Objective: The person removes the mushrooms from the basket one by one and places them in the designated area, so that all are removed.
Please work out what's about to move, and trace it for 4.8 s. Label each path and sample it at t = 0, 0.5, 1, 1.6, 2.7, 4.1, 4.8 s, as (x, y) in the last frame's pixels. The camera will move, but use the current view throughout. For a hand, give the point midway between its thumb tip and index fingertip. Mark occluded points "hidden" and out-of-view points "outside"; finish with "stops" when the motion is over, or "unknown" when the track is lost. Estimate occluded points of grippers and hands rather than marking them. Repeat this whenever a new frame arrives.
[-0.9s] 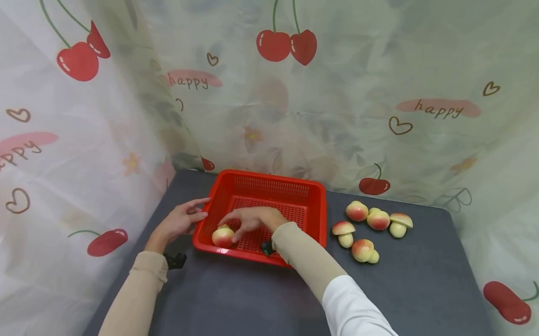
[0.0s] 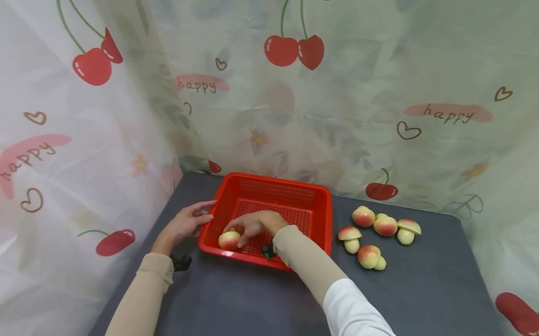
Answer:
red and cream toy mushroom: (229, 241) (230, 239) (235, 233) (242, 226) (268, 217) (325, 217) (364, 227)
right hand: (232, 238) (233, 234) (237, 227) (243, 221) (271, 212) (328, 214) (366, 225)

